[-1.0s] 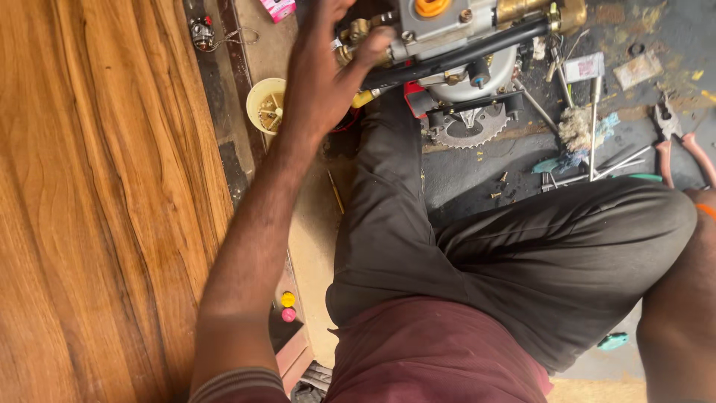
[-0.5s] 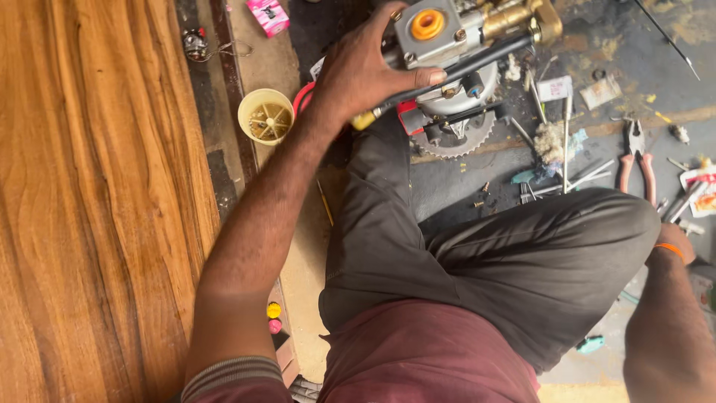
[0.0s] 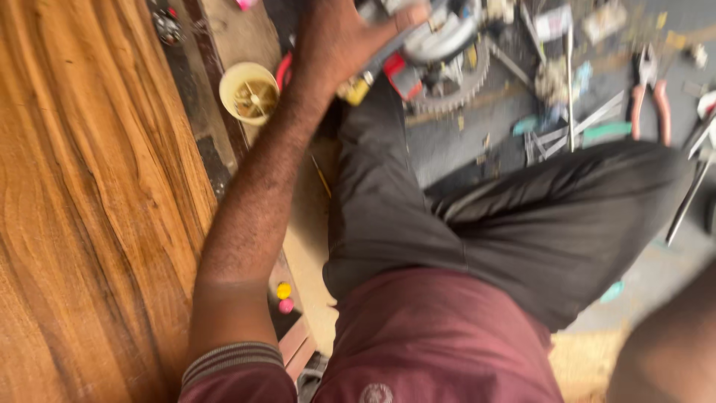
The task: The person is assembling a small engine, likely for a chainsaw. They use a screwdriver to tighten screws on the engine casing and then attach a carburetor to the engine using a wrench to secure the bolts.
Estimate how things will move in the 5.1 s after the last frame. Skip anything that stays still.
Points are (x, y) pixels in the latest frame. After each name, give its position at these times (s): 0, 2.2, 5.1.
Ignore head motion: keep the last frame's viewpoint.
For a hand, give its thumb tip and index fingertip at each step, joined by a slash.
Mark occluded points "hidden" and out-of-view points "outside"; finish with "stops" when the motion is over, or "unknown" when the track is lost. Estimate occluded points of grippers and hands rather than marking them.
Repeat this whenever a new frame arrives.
small engine with brass pump and black hose: (431, 34) (406, 74) (408, 4)
left hand: (419, 20)/outside (363, 69)/(341, 60) (424, 35)/(401, 27)
right hand: (688, 120)/(693, 94) (472, 81)/(444, 83) outside

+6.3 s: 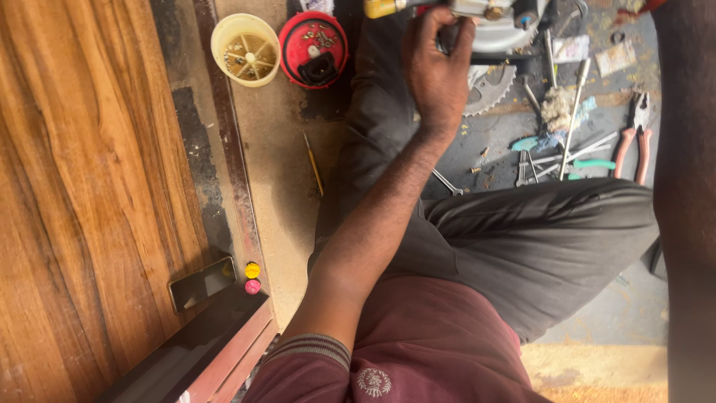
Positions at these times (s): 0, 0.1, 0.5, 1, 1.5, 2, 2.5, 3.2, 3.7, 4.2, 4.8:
small engine with brass pump and black hose: (490, 22) (493, 17) (499, 1) outside outside outside outside outside stops
left hand: (475, 25)/(459, 21) (479, 23)/(464, 25) (485, 14)/(465, 7) (487, 11)/outside (490, 11)/outside (494, 14)/outside (499, 12)/outside (488, 14)/outside (488, 15)/(467, 1) (486, 14)/(473, 2) (485, 12)/outside
right hand: (491, 9)/(512, 14) outside/(509, 6) outside outside/(521, 3) outside/(524, 1) outside/(517, 1) outside/(514, 1) outside outside outside outside

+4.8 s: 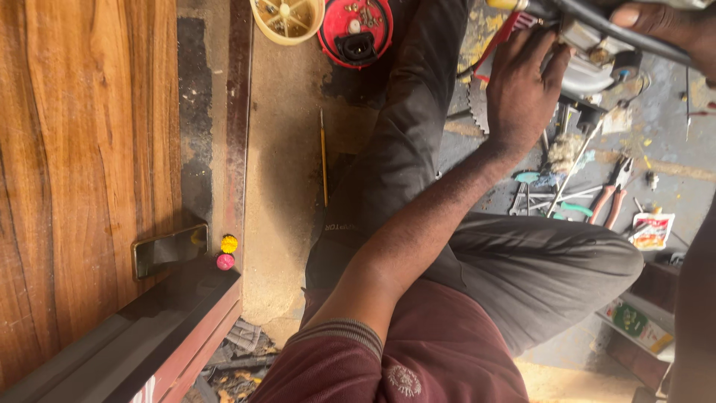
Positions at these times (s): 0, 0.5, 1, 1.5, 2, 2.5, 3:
small engine with brass pump and black hose: (577, 40) (576, 40) (568, 46) (573, 43) (569, 48) (588, 78) (571, 85)
left hand: (571, 54)/(558, 32) (563, 58)/(553, 45) (560, 61)/(550, 41) (562, 63)/(548, 45) (562, 62)/(553, 45) (624, 85)/(576, 29) (595, 83)/(561, 44)
right hand: (608, 29)/(606, 38) (605, 24)/(608, 22) (601, 35)/(594, 34) (597, 33)/(613, 16) (593, 43)/(595, 48) unknown

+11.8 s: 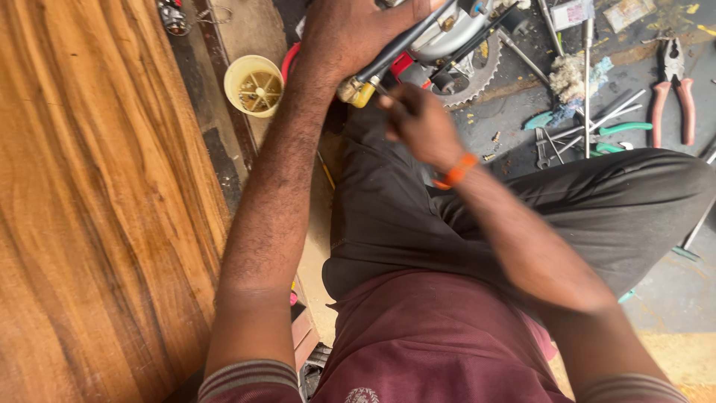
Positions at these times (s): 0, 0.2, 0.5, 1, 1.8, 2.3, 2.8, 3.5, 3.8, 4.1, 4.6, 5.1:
small engine with brass pump and black hose: (434, 28) (433, 28) (432, 28) (432, 31) (432, 25) outside (431, 11) (434, 20) (434, 19) (434, 27) stops
small steel wrench: (383, 92) (442, 83) (453, 50) (405, 67) (453, 46) (402, 64) (433, 81) (418, 67) (435, 64) (454, 61) (410, 70) (437, 80)
right hand: (389, 101)/(390, 112) (456, 94)/(443, 105) (468, 55)/(453, 71) (390, 74)/(390, 67) (471, 51)/(458, 64) (386, 71)/(387, 63) (447, 93)/(438, 102) (410, 76)/(396, 88) (369, 95)/(369, 100) (467, 74)/(458, 90) (404, 79)/(394, 86) (448, 93)/(439, 103)

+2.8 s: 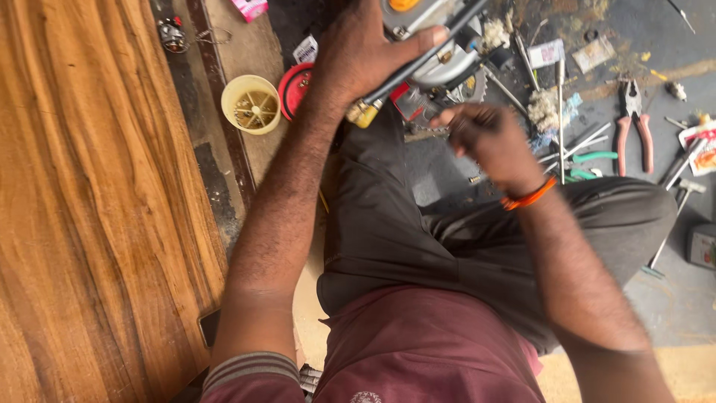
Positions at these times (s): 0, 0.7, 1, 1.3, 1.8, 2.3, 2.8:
small engine with brass pump and black hose: (432, 47) (434, 54) stops
small steel wrench: (432, 109) (417, 95) (433, 94) (452, 92) (409, 98) (435, 108) (436, 89)
left hand: (440, 39)/outside (437, 45)/(403, 17) (437, 46)/(400, 11) (430, 44)/(399, 28) (435, 44)/(401, 17) (426, 43)/(399, 30) (431, 42)/(399, 21)
right hand: (444, 120)/(435, 127) (410, 103)/(396, 113) (369, 118)/(368, 123) (464, 103)/(455, 117) (403, 105)/(393, 111) (446, 120)/(436, 128) (440, 101)/(427, 110)

